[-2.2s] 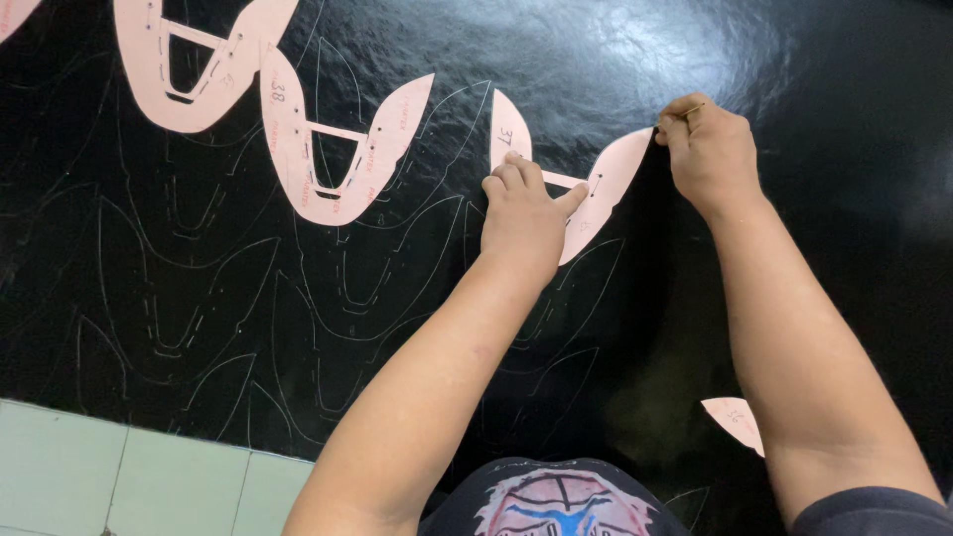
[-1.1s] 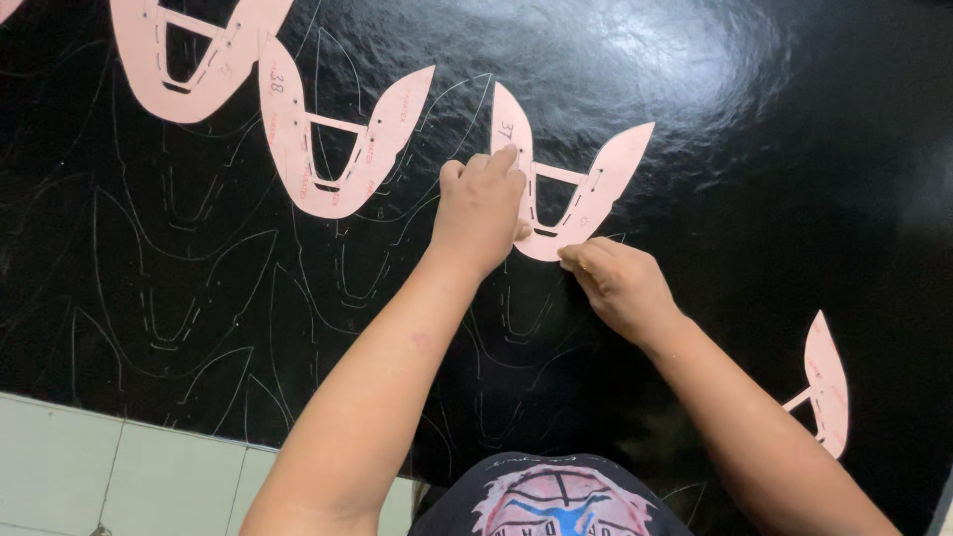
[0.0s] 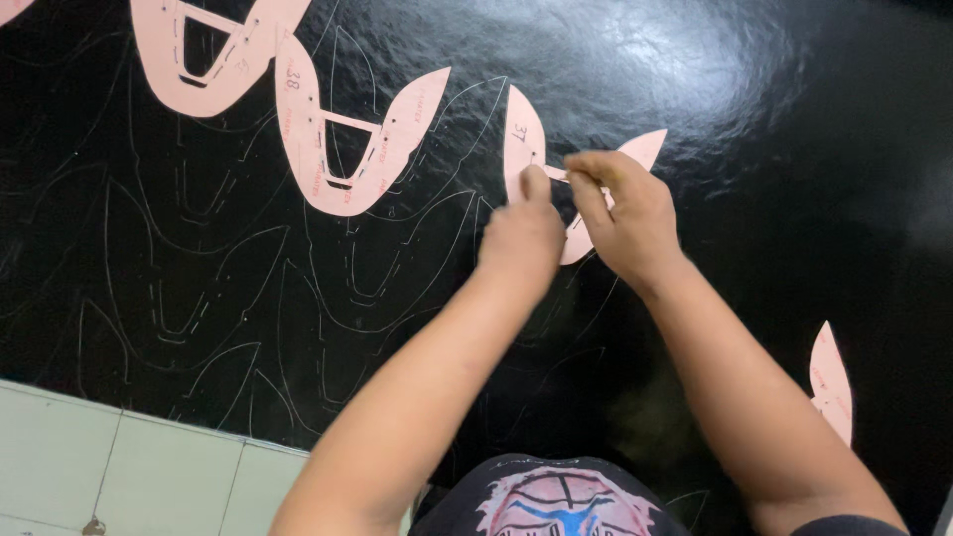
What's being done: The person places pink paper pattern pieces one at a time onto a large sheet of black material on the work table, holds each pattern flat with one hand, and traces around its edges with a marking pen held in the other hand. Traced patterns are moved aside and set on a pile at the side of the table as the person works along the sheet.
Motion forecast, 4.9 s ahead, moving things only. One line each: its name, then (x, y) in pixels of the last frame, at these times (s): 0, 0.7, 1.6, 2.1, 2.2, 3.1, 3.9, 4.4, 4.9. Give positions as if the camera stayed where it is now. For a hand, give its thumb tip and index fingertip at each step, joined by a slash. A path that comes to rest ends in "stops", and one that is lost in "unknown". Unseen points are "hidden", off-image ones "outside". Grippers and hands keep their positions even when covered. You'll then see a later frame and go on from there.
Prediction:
thin gold marking pen: (581, 170) (571, 164) (589, 228) (604, 216) (597, 219) (602, 199) (565, 189) (561, 169) (550, 148)
left hand: (544, 218)/(538, 198) (537, 216)/(525, 186) (524, 226)/(529, 195) (541, 236)/(534, 192) (542, 241)/(534, 192) (544, 247)/(535, 191) (538, 242)/(532, 202) (531, 233)/(535, 193) (530, 232)/(533, 205)
right hand: (570, 177)/(573, 162) (561, 174)/(562, 162) (579, 237)/(579, 233) (590, 220)/(593, 213) (584, 227)/(588, 222) (588, 205)/(594, 200) (559, 198)/(557, 190) (551, 185)/(553, 180) (542, 152)/(543, 146)

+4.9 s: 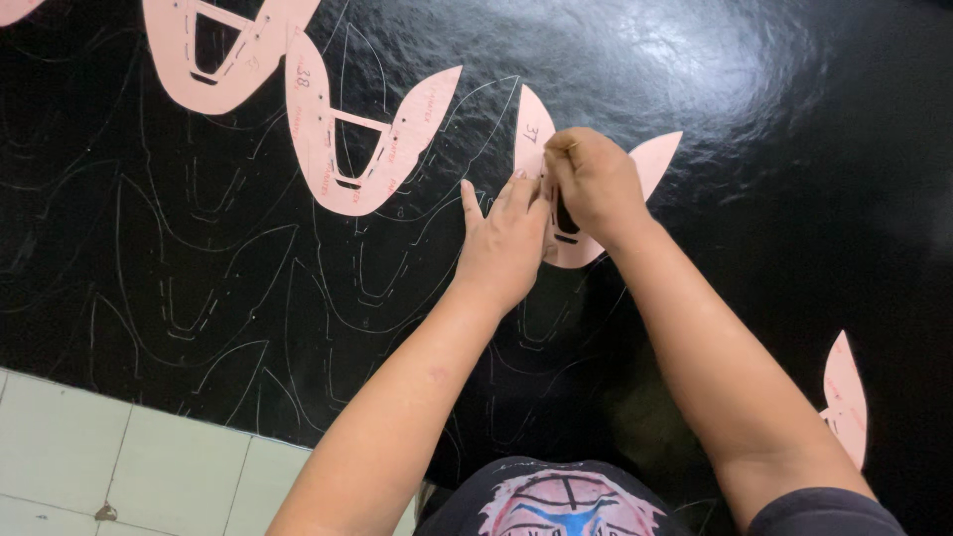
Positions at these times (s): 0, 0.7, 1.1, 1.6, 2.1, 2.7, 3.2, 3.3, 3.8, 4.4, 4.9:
pink paper pattern marked 37: (578, 183) (578, 183) (578, 183) (578, 183) (579, 184) (542, 215) (514, 144) stops
thin gold marking pen: (561, 149) (663, 159) (653, 176) (635, 198) (593, 330) (598, 377) (593, 315) (600, 293) (590, 272) (568, 343) (552, 382)
left hand: (539, 233)/(543, 206) (551, 248)/(541, 201) unknown
right hand: (553, 153)/(554, 147) (640, 160)/(635, 158) (639, 177)/(640, 174) (624, 196)/(625, 194) (579, 331)/(571, 321) (574, 374)/(575, 367) (572, 310)/(577, 304) (577, 285)/(582, 280) (571, 262)/(577, 261) (556, 341)/(561, 337) (532, 373)/(534, 369)

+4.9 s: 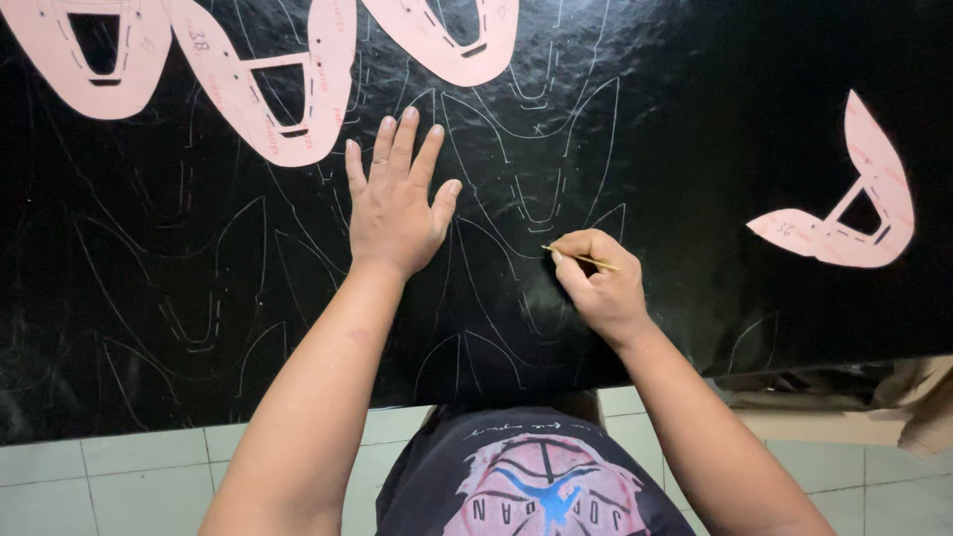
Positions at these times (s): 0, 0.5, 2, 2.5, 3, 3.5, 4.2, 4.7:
pink paper pattern marked 36: (847, 204) (847, 204) (822, 191) (776, 216) outside outside outside outside
thin gold marking pen: (581, 258) (596, 350) (888, 215) hidden hidden hidden hidden hidden
left hand: (457, 187)/(435, 129) (455, 185)/(433, 127) (446, 177)/(425, 118) (435, 173)/(413, 115) (571, 254)/(522, 219) (569, 261)/(524, 247) (888, 206)/(869, 180) outside
right hand: (557, 258)/(558, 252) (571, 352)/(573, 346) (828, 233)/(918, 192) (850, 223)/(856, 211) outside outside outside outside

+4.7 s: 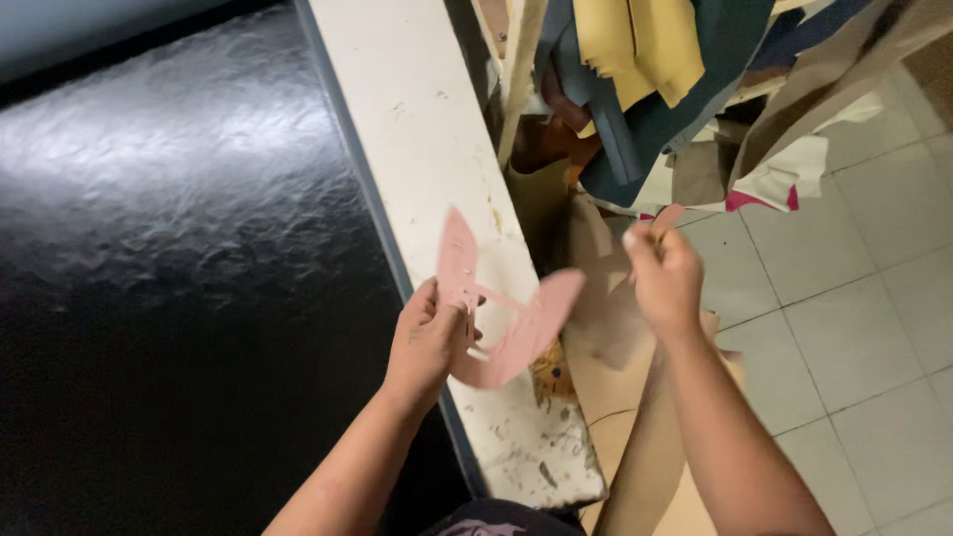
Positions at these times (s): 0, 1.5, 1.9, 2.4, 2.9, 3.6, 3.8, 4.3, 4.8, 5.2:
pink paper pattern marked 36: (499, 307) (579, 262) (564, 300) (512, 391) (486, 408) (590, 65) (493, 168) (595, 54) (331, 305) (208, 518)
left hand: (460, 306)/(469, 283) (556, 240)/(572, 201) (532, 285)/(546, 241) (464, 383)/(481, 330) (407, 449)/(413, 398) outside outside outside outside outside
right hand: (629, 237)/(631, 237) (619, 197)/(609, 181) (621, 198)/(617, 193) (569, 309)/(557, 308) (501, 454)/(489, 447) (570, 107)/(568, 120) (511, 207)/(508, 207) (582, 89)/(570, 98) (363, 346)/(369, 354) outside

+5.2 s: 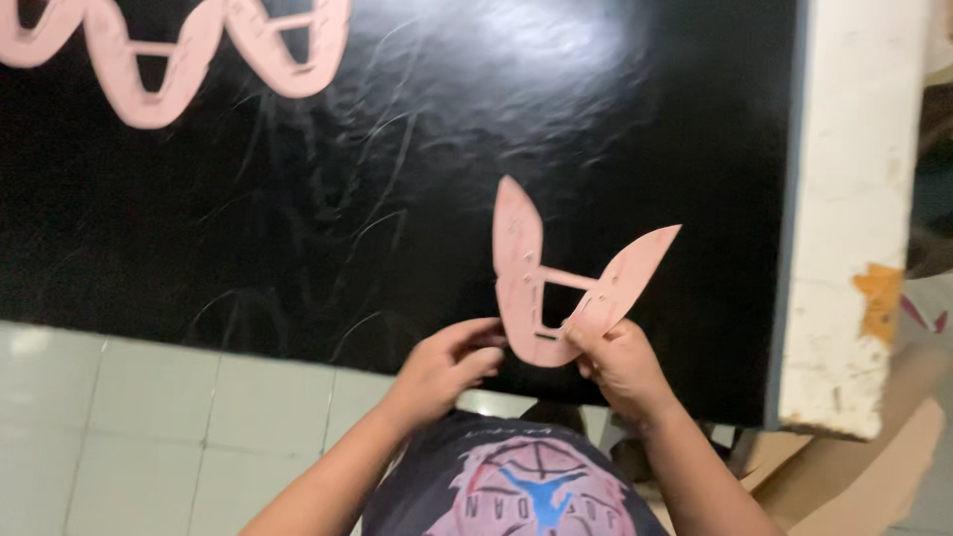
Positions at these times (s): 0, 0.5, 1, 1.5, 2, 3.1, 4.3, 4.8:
pink paper pattern marked 36: (569, 283) (545, 276) (493, 276) (498, 272) (491, 273) (476, 288) stops
thin gold marking pen: hidden (627, 298) (570, 286) (576, 282) (574, 284) hidden (544, 301) (573, 242)
large glossy black sheet: (402, 186) (402, 186) (402, 186) (431, 226) (437, 238) (395, 255) (372, 242) (372, 242)
left hand: (490, 352)/(496, 331) (352, 357)/(358, 337) (463, 445)/(458, 425) (497, 400)/(472, 366) (523, 420)/(523, 409) (461, 354)/(464, 325) (425, 309)/(412, 258) (427, 312)/(413, 258)
right hand: (575, 326)/(571, 335) (594, 304)/(591, 303) (538, 291)/(540, 292) (542, 291)/(547, 288) (539, 289)/(546, 290) (743, 435)/(741, 450) (523, 306)/(532, 285) (548, 247)/(555, 234)

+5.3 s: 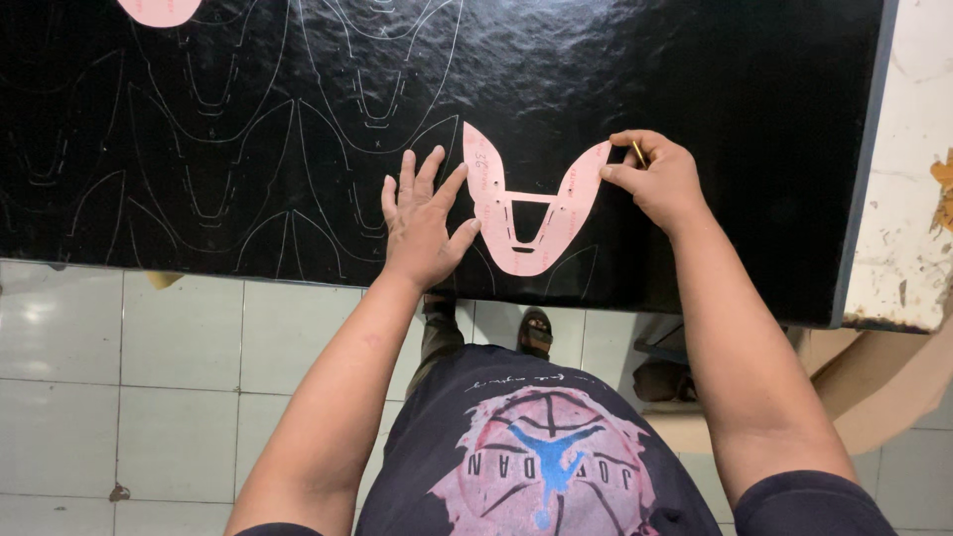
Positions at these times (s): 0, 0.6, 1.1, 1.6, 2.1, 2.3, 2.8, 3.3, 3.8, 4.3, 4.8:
thin gold marking pen: (639, 155) (640, 156) (639, 159) (640, 158) (640, 157) (641, 159) (641, 157) (634, 159) (486, 210) (478, 192) (467, 114)
left hand: (477, 227)/(463, 169) (476, 229)/(464, 171) (476, 231)/(466, 175) (476, 231)/(464, 176) (478, 231)/(464, 178) (479, 233)/(465, 179) (477, 231)/(463, 178) (490, 233)/(493, 223) (528, 261)/(505, 231) (520, 256)/(503, 234) (508, 235)/(506, 219)
right hand: (605, 173)/(613, 145) (604, 175)/(614, 146) (605, 176)/(612, 149) (605, 176)/(613, 147) (604, 175)/(612, 144) (604, 177)/(612, 147) (604, 176)/(612, 147) (605, 178)/(617, 148) (480, 212)/(484, 210) (491, 206)/(477, 202) (463, 116)/(467, 114)

